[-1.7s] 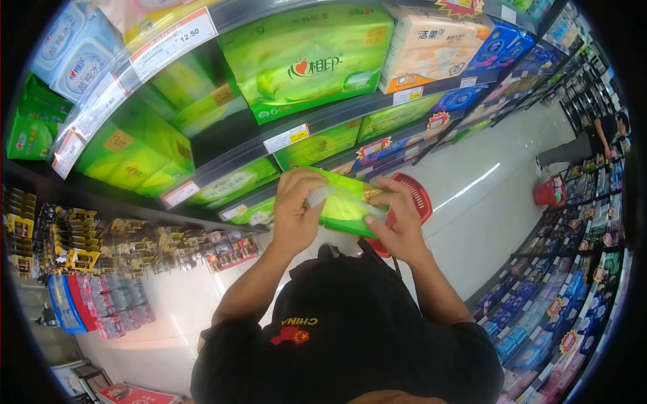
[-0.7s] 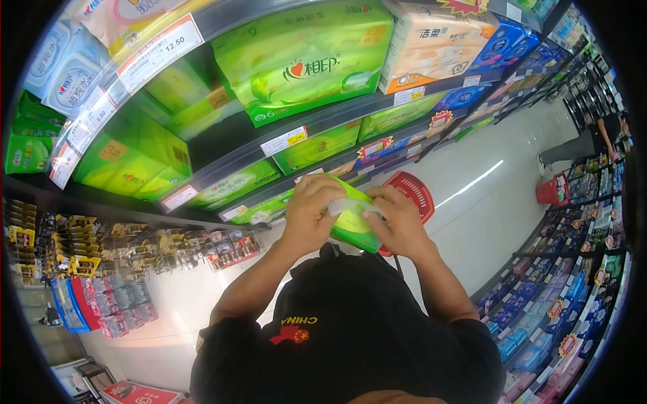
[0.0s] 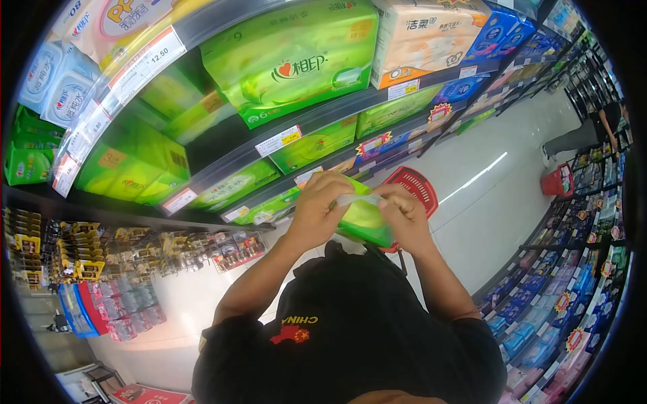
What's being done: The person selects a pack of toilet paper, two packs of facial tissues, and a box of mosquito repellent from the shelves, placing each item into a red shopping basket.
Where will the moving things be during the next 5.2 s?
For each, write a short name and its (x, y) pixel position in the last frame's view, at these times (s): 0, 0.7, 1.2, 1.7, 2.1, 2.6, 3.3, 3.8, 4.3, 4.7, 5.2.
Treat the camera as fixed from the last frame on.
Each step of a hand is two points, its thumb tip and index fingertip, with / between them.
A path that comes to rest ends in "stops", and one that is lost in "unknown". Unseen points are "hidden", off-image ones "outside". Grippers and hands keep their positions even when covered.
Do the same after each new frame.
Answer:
small green tissue pack: (364, 214) (403, 203) (414, 209) (419, 205) (409, 204) (393, 212) (393, 206) stops
red shopping basket: (406, 203) (406, 203) (406, 203) (406, 203) (406, 203) (406, 203) (406, 203) (413, 191) (401, 201) (395, 201) (391, 205)
left hand: (348, 200)/(352, 191) (324, 141)/(322, 128) (326, 131)/(332, 115) (331, 126)/(337, 109) (334, 125)/(340, 113) (325, 131)/(324, 123) (330, 132)/(330, 123) (331, 133)/(333, 120) (330, 135)/(328, 120) (326, 136)/(324, 122) (268, 100)/(254, 91)
right hand: (382, 205)/(383, 217) (430, 195)/(424, 201) (435, 206)/(431, 213) (427, 206)/(423, 212) (410, 207)/(410, 212) (391, 221)/(393, 223) (380, 235)/(382, 238) (356, 256)/(359, 259) (386, 232)/(386, 235) (379, 231)/(379, 236) (389, 238)/(391, 240)

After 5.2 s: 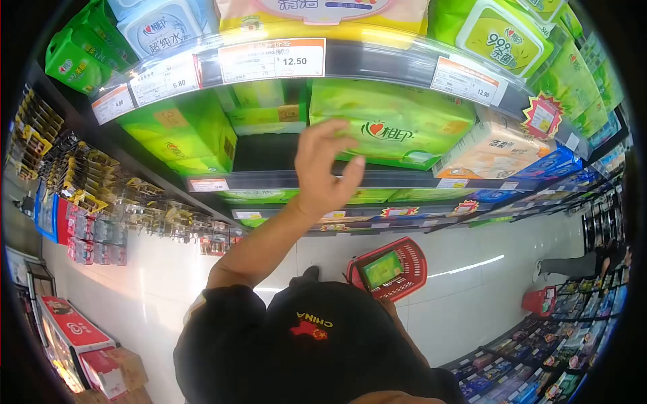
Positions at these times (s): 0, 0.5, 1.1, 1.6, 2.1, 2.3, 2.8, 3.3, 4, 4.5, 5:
large green tissue pack: (387, 123) (386, 124) (385, 123) (386, 123) (386, 128) (390, 130) (397, 134) (402, 143) (409, 159) (410, 173) (414, 163)
left hand: (358, 158)/(351, 144) (327, 97)/(307, 78) (340, 80)/(327, 59) (337, 77)/(330, 62) (329, 93)/(320, 75) (327, 103)/(328, 100) (325, 130)/(320, 106) (326, 147)/(330, 146) (335, 165)/(338, 163) (349, 192)/(344, 185) (345, 177)/(346, 166)
right hand: (374, 299)/(374, 301) (380, 298)/(379, 301) (379, 304)/(379, 307) (377, 304)/(377, 307) (376, 304)/(376, 306) (376, 305)/(376, 307) (376, 306)/(376, 307) (378, 298)/(377, 302) (376, 290)/(372, 294) (358, 268)/(359, 270) (349, 283)/(350, 286)

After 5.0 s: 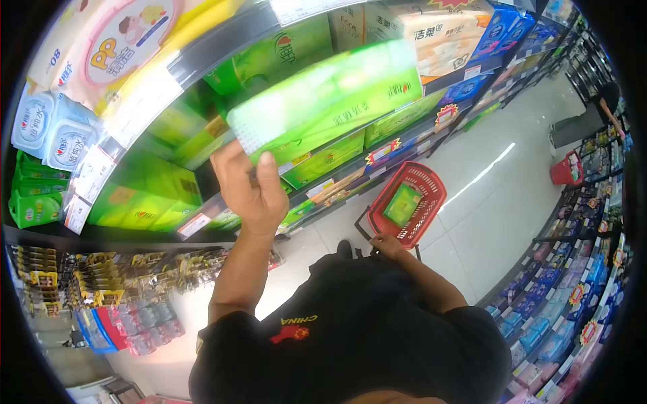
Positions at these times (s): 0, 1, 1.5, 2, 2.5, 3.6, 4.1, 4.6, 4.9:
large green tissue pack: (329, 101) (427, 229) (401, 215) (449, 200) (408, 203) (398, 207) stops
peach and orange tissue pack: (440, 40) (440, 40) (440, 40) (440, 40) (440, 40) (440, 40) (462, 31) (467, 31) (486, 49)
left hand: (266, 156)/(260, 145) (428, 196)/(424, 197) (350, 155)/(349, 158) (308, 108)/(304, 124) (293, 113)/(286, 124) (314, 105)/(311, 119) (406, 38)/(362, 15) (429, 57)/(400, 6) (449, 92)/(430, 23)
right hand: (370, 243)/(374, 244) (480, 237)/(463, 212) (445, 210)/(440, 215) (461, 194)/(458, 196) (414, 198)/(411, 200) (414, 214)/(414, 214) (417, 174)/(412, 174) (479, 95)/(470, 87) (513, 76)/(503, 62)

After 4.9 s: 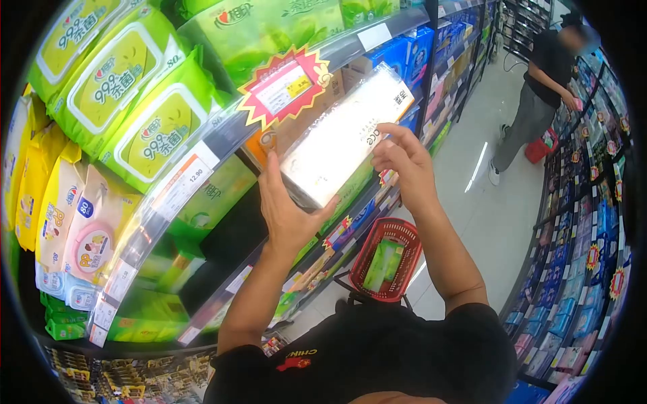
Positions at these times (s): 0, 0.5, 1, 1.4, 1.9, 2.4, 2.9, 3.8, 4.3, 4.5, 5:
peach and orange tissue pack: (346, 136) (366, 157) (369, 170) (421, 200) (428, 254) (407, 260) (426, 231) stops
red shopping basket: (386, 260) (386, 260) (386, 260) (386, 260) (386, 260) (386, 260) (386, 260) (389, 252) (386, 255) (387, 252) (406, 235)
left hand: (329, 195)/(273, 154) (354, 217)/(326, 182) (366, 232)/(368, 214) (297, 210)/(289, 198) (294, 203)/(285, 205) (288, 203)/(282, 205) (285, 204)/(279, 206) (292, 206)/(287, 210) (297, 214)/(290, 211) stops
right hand: (390, 143)/(379, 129) (406, 167)/(388, 155) (417, 176)/(403, 188) (468, 189)/(465, 207) (429, 246)/(427, 253) (407, 260)/(405, 264) (385, 289)/(386, 289) (388, 283)/(392, 292) (396, 284)/(396, 298) (392, 284)/(395, 298) (398, 278)/(401, 286)

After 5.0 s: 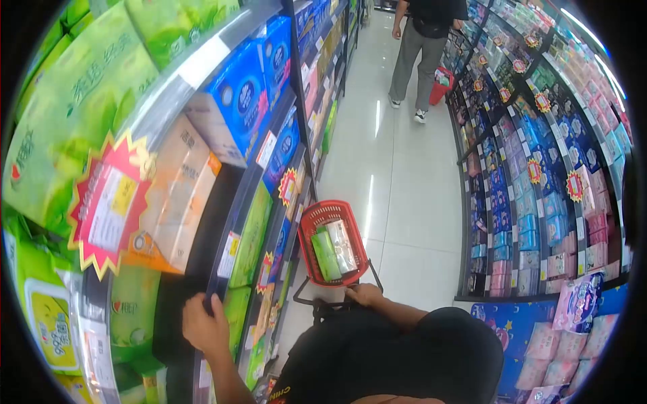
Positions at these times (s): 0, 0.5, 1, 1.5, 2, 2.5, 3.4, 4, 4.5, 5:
blue Vinda tissue pack: (235, 104) (235, 104) (235, 104) (231, 108) (240, 98) (260, 97) (321, 137) (367, 200) (344, 190) (335, 200)
red shopping basket: (333, 242) (337, 221) stops
left hand: (213, 298)/(204, 299) (202, 288)/(201, 293) (219, 119)/(183, 118) (218, 80)/(204, 98) (232, 85)/(220, 84) (277, 106)/(267, 91) (248, 169)/(244, 169) (256, 167)/(245, 161) (256, 166)/(245, 164) (256, 165)/(239, 165)
right hand: (346, 290)/(353, 294) (349, 258)/(356, 263) (354, 248)/(358, 248) (357, 241)/(363, 244) (327, 145)/(327, 154) (288, 69)/(283, 80) (392, 100)/(372, 101) (368, 186)/(368, 192) (349, 173)/(348, 176) (337, 187)/(336, 190)

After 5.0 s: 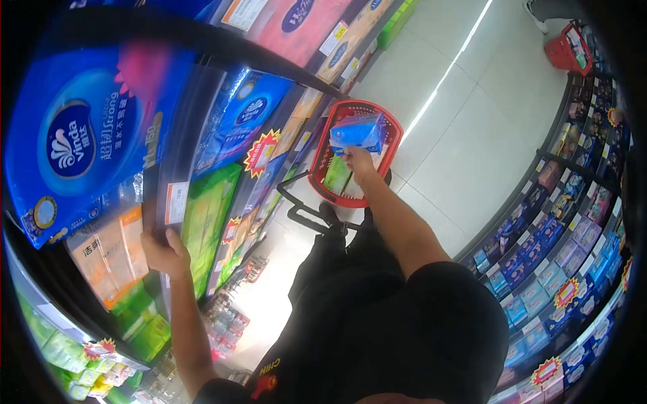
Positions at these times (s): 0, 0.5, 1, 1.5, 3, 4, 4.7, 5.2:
blue Vinda tissue pack: (358, 134) (351, 123) stops
red shopping basket: (355, 154) (354, 153) (350, 158) (339, 165) (341, 162) (390, 127) (423, 84) (423, 68)
left hand: (168, 227)/(152, 222) (167, 227)/(153, 223) (167, 239)/(152, 234) (164, 260)/(155, 257) (165, 270)/(168, 265) (165, 246)/(152, 247) (161, 246)/(150, 245) (308, 158)/(302, 147)
right hand: (348, 147)/(346, 151) (336, 157)/(334, 170) (308, 238)/(314, 235) (300, 236)/(310, 240) (315, 204)/(323, 211) (345, 217)/(356, 218) (376, 174)/(385, 177) (373, 120)/(383, 130)

